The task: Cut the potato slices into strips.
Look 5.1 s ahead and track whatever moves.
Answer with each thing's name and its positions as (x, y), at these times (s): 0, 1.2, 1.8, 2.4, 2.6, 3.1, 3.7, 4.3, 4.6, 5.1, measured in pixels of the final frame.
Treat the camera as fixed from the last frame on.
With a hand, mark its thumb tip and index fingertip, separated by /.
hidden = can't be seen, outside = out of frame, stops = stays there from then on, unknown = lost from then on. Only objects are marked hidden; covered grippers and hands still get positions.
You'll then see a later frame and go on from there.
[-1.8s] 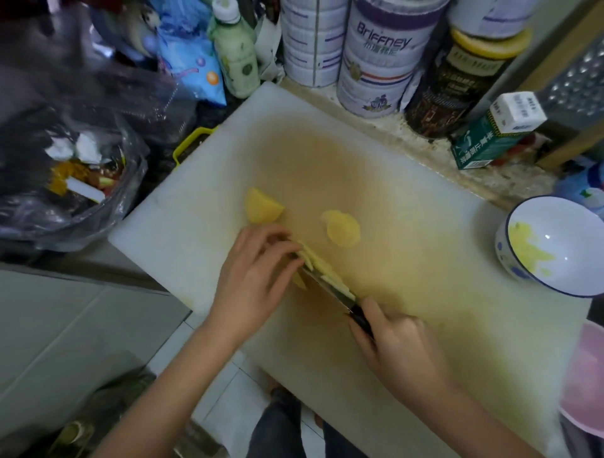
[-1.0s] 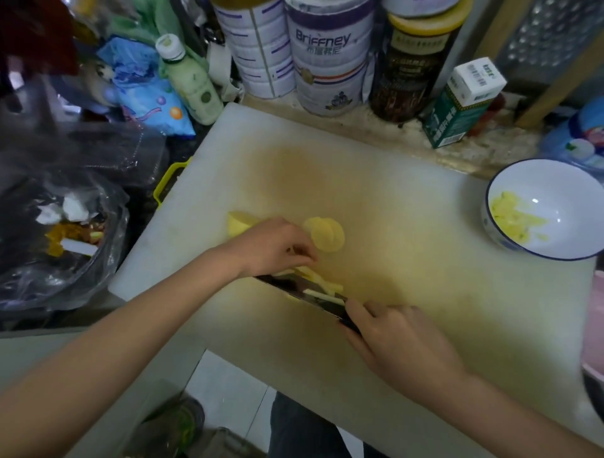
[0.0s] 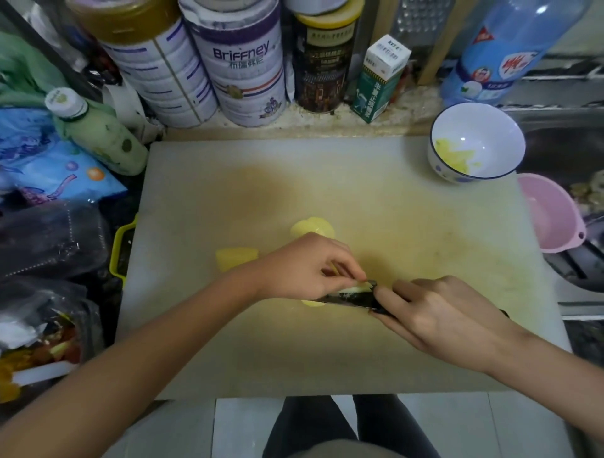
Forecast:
black kitchen knife: (366, 299) (447, 312) (438, 278) (420, 283) (406, 289) (388, 310) (387, 305) (386, 311) (370, 308) (377, 302)
bunch of cut potato strips and cubes: (338, 280) (332, 284) (356, 285) (337, 280) (336, 280) (327, 284) (324, 287) (330, 292) (333, 291) (335, 293)
left hand: (353, 279)/(363, 277) (352, 268)/(356, 263) (359, 286)/(349, 280) (334, 286)/(327, 272) (333, 283)/(326, 259) (322, 286)/(325, 265) (316, 302)/(320, 270) (327, 308)/(335, 258) (329, 305)/(333, 267) (341, 311)/(331, 272)
right hand: (379, 306)/(395, 301) (480, 333)/(487, 330) (461, 301)/(471, 304) (431, 304)/(445, 311) (418, 312)/(421, 316) (398, 329)/(405, 340) (400, 330)/(403, 336) (393, 337)/(390, 338) (376, 331)/(372, 334) (383, 323)/(382, 334)

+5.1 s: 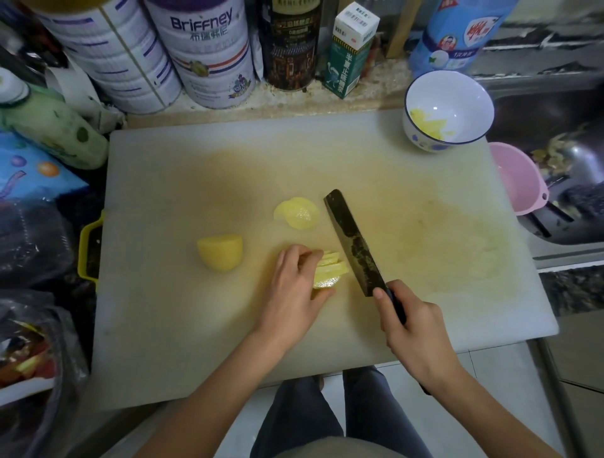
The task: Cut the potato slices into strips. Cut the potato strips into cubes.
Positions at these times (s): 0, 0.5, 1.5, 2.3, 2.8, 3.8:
black kitchen knife: (369, 273) (380, 265) (384, 278) (392, 273) (397, 280) (380, 261)
bunch of cut potato strips and cubes: (327, 270) (323, 269) (332, 269) (339, 275) stops
left hand: (334, 288)/(319, 250) (303, 225)/(299, 196) (338, 300)/(330, 260) (344, 286)/(323, 259) (337, 283)/(331, 266) (334, 279)/(322, 263)
right hand: (377, 292)/(377, 304) (390, 285)/(394, 299) (399, 299)/(395, 308) (407, 283)/(416, 299) (425, 300)/(416, 300) (400, 280)/(406, 285)

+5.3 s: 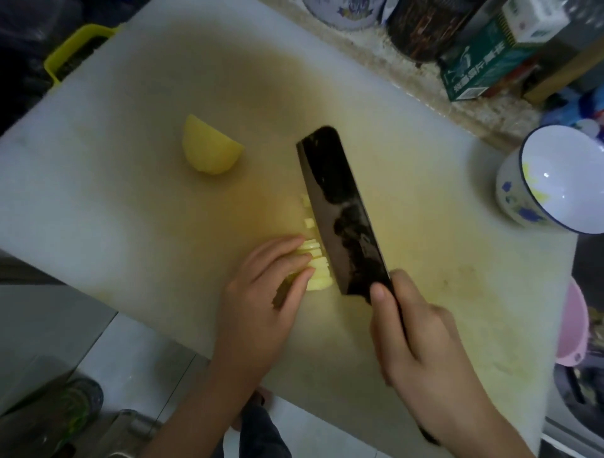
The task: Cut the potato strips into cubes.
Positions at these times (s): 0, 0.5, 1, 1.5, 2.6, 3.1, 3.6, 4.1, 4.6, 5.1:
black kitchen knife: (361, 264) (356, 297) (347, 298) (341, 247) (325, 277) (339, 296) (330, 301) (339, 252) (328, 299) (311, 259)
bunch of cut potato strips and cubes: (317, 265) (312, 267) (311, 268) (312, 269) (307, 266) (299, 272) (300, 272) (304, 269) (294, 273) (292, 274)
left hand: (305, 267)/(306, 251) (301, 267)/(301, 261) (302, 268)/(300, 264) (300, 266)/(300, 261) (290, 272)/(293, 255) (279, 273)/(281, 260) (283, 271)/(285, 266) (284, 271)/(283, 262) (278, 273)/(280, 270) (277, 271)/(279, 270)
right hand: (368, 286)/(377, 311) (368, 321)/(367, 334) (360, 317)/(360, 331) (344, 264)/(348, 282) (330, 307)/(341, 320) (345, 325)/(356, 346) (336, 327)/(345, 340) (344, 271)/(353, 301) (329, 327)/(341, 344) (315, 273)/(319, 296)

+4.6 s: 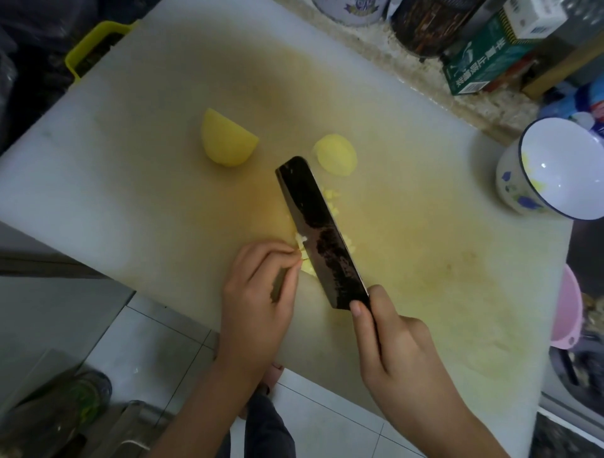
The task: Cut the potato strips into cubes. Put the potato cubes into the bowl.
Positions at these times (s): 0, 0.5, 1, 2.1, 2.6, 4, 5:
black kitchen knife: (343, 280) (326, 244) (334, 282) (362, 264) (383, 263) (391, 309) (372, 319)
bunch of cut potato strips and cubes: (306, 260) (304, 260) (301, 262) (322, 249) (322, 249) (322, 249) (347, 259)
left hand: (292, 259)/(294, 256) (292, 257)/(293, 256) (288, 259)/(290, 259) (289, 255)/(289, 230) (329, 229)/(344, 207) (323, 203)/(327, 185) (346, 220)/(345, 200)
right hand: (345, 304)/(356, 320) (329, 257)/(334, 278) (339, 306)/(346, 324) (371, 278)/(367, 308) (393, 273)/(381, 310) (392, 334)/(381, 321) (372, 335)/(353, 349)

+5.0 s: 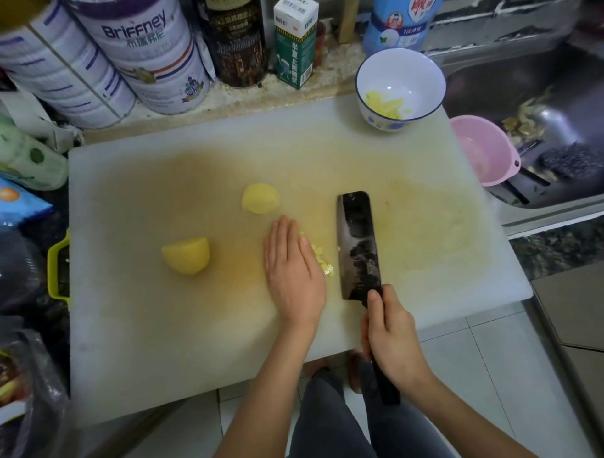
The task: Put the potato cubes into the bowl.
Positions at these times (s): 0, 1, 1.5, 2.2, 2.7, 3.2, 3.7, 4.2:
black kitchen knife: (362, 281) (388, 226) (463, 96) (467, 71) (459, 61) (461, 58) (456, 61) (448, 90)
bunch of cut potato strips and cubes: (320, 260) (365, 197) (475, 43) outside stops
left hand: (298, 238)/(290, 222) (366, 178)/(359, 168) (430, 63)/(418, 51) (437, 60)/(413, 39) (395, 87)/(393, 87) (396, 93)/(392, 100) (362, 76)/(359, 40) (431, 57)/(409, 73)
right hand: (370, 291)/(366, 308) (383, 234)/(388, 257) (459, 102)/(466, 120) (475, 74)/(485, 88) (468, 59)/(478, 80) (472, 56)/(481, 74) (484, 73)/(464, 69) (479, 108)/(465, 77)

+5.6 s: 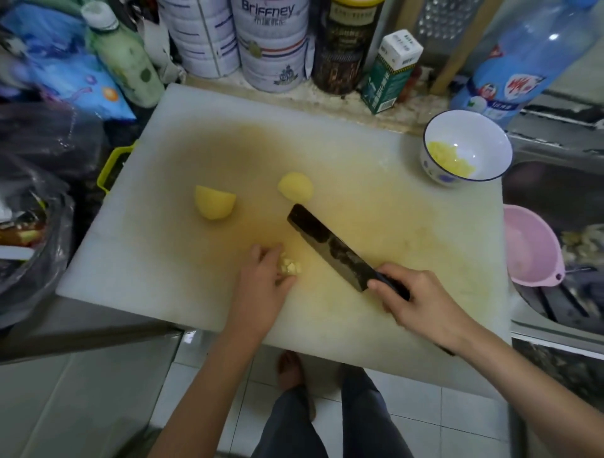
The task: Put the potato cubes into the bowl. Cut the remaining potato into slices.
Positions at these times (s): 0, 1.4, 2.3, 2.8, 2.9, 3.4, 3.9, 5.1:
black kitchen knife: (357, 271) (366, 293) (541, 161) (545, 151) (550, 151) (566, 148) (539, 173) (359, 211)
stack of round potato slices: (295, 187) (295, 187) (295, 187) (295, 187) (295, 187) (295, 187) (295, 187) (311, 206)
left hand: (295, 272)/(283, 238) (326, 246)/(333, 227) (491, 131)/(485, 110) (467, 141)/(461, 140) (462, 142)/(461, 128) (448, 174)/(448, 164) (406, 198)/(386, 190) (307, 206)/(296, 207)
right hand: (368, 281)/(371, 291) (376, 306)/(374, 325) (550, 169)/(549, 186) (558, 155)/(552, 173) (562, 156)/(562, 176) (573, 158)/(585, 170) (552, 186)/(557, 203) (366, 222)/(370, 235)

